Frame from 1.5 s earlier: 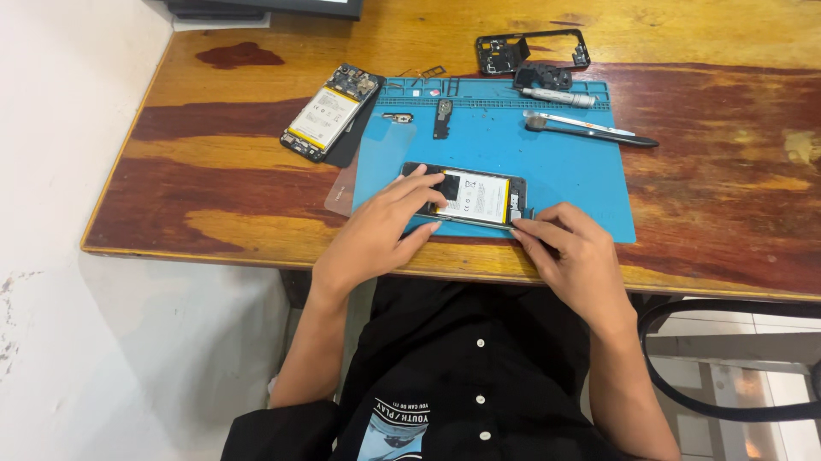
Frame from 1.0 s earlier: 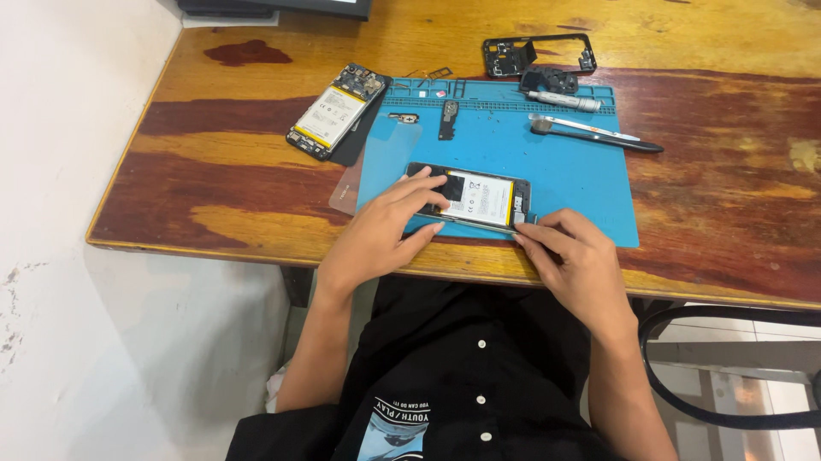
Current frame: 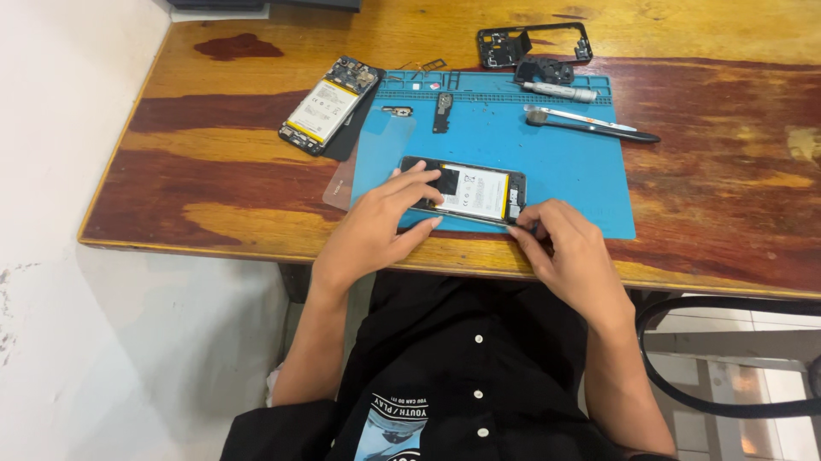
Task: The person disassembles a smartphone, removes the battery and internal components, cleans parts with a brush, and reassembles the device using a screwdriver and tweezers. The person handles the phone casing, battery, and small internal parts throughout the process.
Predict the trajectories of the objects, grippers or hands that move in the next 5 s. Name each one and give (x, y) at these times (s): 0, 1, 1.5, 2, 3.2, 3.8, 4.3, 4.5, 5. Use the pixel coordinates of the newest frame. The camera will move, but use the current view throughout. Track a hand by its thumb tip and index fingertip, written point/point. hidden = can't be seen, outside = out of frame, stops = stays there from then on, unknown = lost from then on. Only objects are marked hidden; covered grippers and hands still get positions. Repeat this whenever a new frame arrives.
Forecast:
left hand: (438, 222)/(437, 201) (493, 224)/(490, 191) (506, 223)/(509, 179) (511, 226)/(517, 182) (496, 230)/(510, 175) (452, 215)/(442, 200) (459, 224)/(447, 192) (459, 217)/(453, 198) (452, 211)/(456, 197)
right hand: (511, 230)/(525, 219) (520, 230)/(528, 202) (519, 231)/(529, 206) (521, 231)/(529, 202) (519, 225)/(529, 208) (510, 228)/(536, 218) (510, 225)/(529, 216) (516, 224)/(523, 215) (519, 223)/(521, 197)

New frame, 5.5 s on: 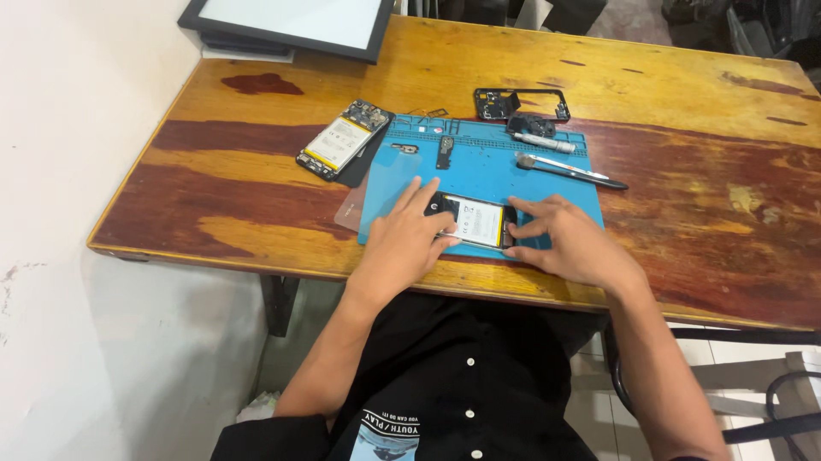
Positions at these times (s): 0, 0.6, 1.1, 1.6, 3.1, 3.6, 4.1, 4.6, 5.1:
silver precision screwdriver: (545, 142) (545, 142) (543, 141) (590, 95) (574, 103) (577, 104) (583, 103) (592, 97) (589, 99)
left hand: (453, 242)/(446, 231) (461, 238)/(452, 219) (505, 186)/(503, 173) (518, 167)/(514, 159) (504, 115)/(505, 135) (509, 121)/(511, 140) (509, 114)/(511, 140) (492, 146)/(489, 139) (496, 136)/(490, 133)
right hand: (509, 258)/(510, 231) (555, 167)/(550, 153) (543, 147)/(549, 137) (592, 97)/(599, 95) (577, 94)/(577, 90) (565, 100)/(601, 79) (570, 98)/(615, 78) (580, 93)/(626, 66) (582, 94)/(619, 80)

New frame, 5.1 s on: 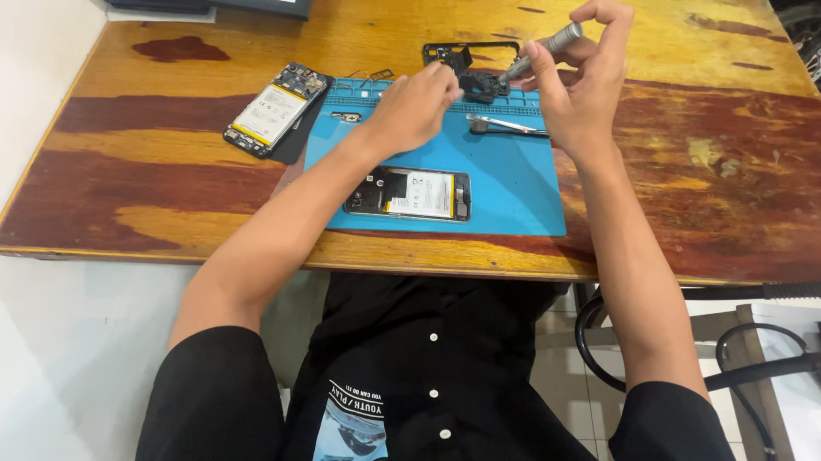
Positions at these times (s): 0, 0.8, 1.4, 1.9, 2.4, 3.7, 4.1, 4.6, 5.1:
silver precision screwdriver: (541, 51) (530, 60) (516, 67) (515, 68) (517, 67) (487, 115) (482, 120) (480, 123) (483, 129)
left hand: (454, 97)/(448, 93) (460, 67)/(453, 96) (458, 63)/(455, 96) (459, 66)/(454, 98) (465, 72)/(457, 100) (466, 91)/(463, 167) (465, 89)/(466, 169) (469, 90)/(471, 165) (445, 65)/(467, 129)
right hand: (538, 45)/(576, 27) (523, 52)/(563, 30) (509, 62)/(549, 46) (506, 63)/(546, 47) (506, 63)/(545, 43) (481, 101)/(494, 70) (478, 110)/(487, 81) (476, 114)/(485, 84) (484, 110)/(491, 97)

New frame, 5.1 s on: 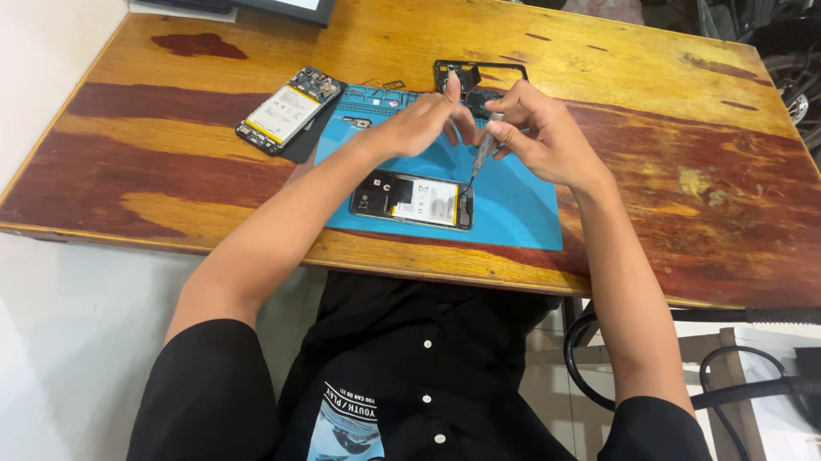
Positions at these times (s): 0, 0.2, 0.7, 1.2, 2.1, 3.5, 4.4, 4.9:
left hand: (454, 81)/(469, 144) (451, 79)/(464, 137) (456, 82)/(463, 138) (459, 89)/(464, 141) (460, 94)/(461, 144) (472, 140)/(470, 132) (472, 126)/(467, 122) (471, 130)/(466, 125)
right hand: (488, 127)/(495, 115) (485, 136)/(493, 108) (491, 126)/(496, 104) (500, 122)/(503, 101) (497, 128)/(488, 120) (475, 179)/(473, 159) (477, 156)/(483, 148) (472, 152)/(485, 140)

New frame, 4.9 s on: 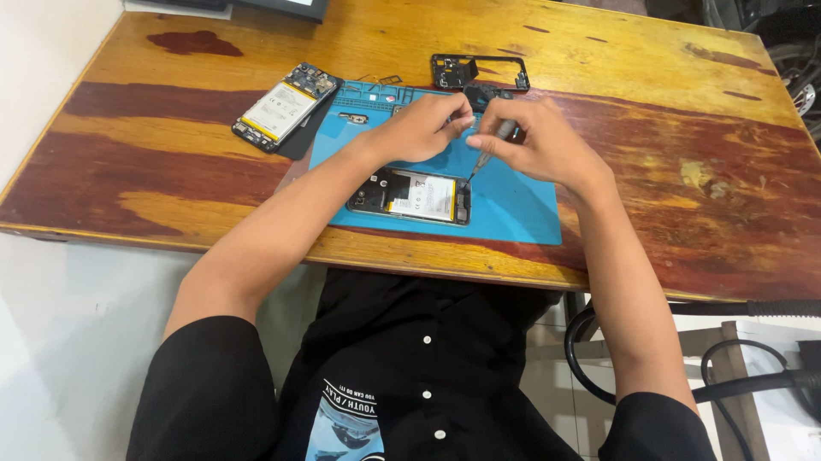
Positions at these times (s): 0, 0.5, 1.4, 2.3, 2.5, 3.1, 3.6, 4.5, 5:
silver precision screwdriver: (493, 145) (492, 143) (526, 92) (529, 94) (521, 105) (493, 143) (484, 167) (487, 186) (496, 188)
left hand: (470, 125)/(465, 120) (469, 124)/(463, 122) (468, 98)/(468, 115) (474, 113)/(473, 127) (473, 114)/(468, 147) (466, 110)/(459, 198) (474, 124)/(463, 222) (426, 48)/(450, 126) (436, 57)/(450, 127)
right hand: (471, 147)/(484, 134) (475, 156)/(483, 138) (509, 84)/(534, 82) (510, 86)/(536, 80) (505, 98)/(528, 89) (475, 149)/(487, 132) (470, 177)/(468, 155) (466, 204)/(457, 203) (482, 226)/(468, 220)

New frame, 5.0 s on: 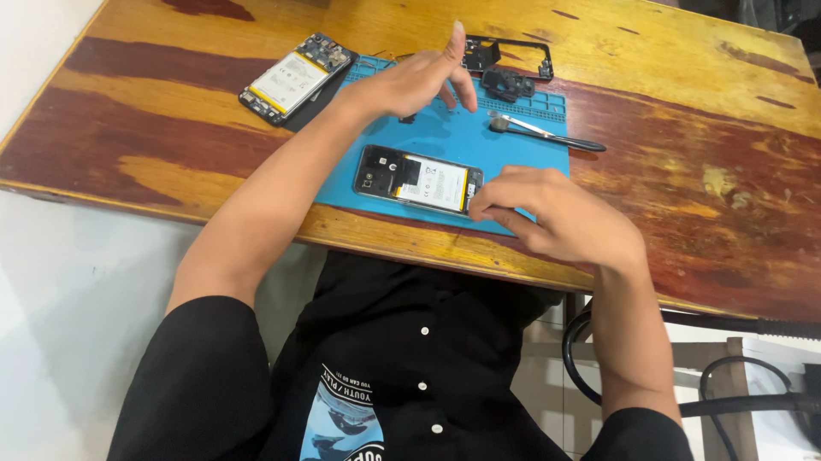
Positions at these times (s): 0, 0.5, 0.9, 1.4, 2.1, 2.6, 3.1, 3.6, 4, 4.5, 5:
silver precision screwdriver: (509, 181) (518, 184) (522, 183) (522, 180) (524, 183) (528, 188) (532, 185) (520, 188) (519, 170) (506, 168) (502, 172)
left hand: (457, 37)/(465, 113) (473, 44)/(473, 110) (486, 62)/(466, 107) (484, 76)/(460, 99) (463, 98)/(460, 93) (466, 102)/(460, 95) (467, 102)/(459, 95) (463, 98)/(457, 92) (445, 97)/(443, 89) (442, 106)/(436, 100) (446, 78)/(432, 80)
right hand: (491, 219)/(477, 212) (495, 187)/(505, 173) (500, 181)/(518, 175) (492, 198)/(519, 170) (497, 200)/(524, 173) (509, 204)/(516, 171) (503, 194)/(511, 185) (499, 214)/(520, 179) (509, 186)/(519, 172) (496, 193)/(500, 180) (490, 193)/(499, 186)

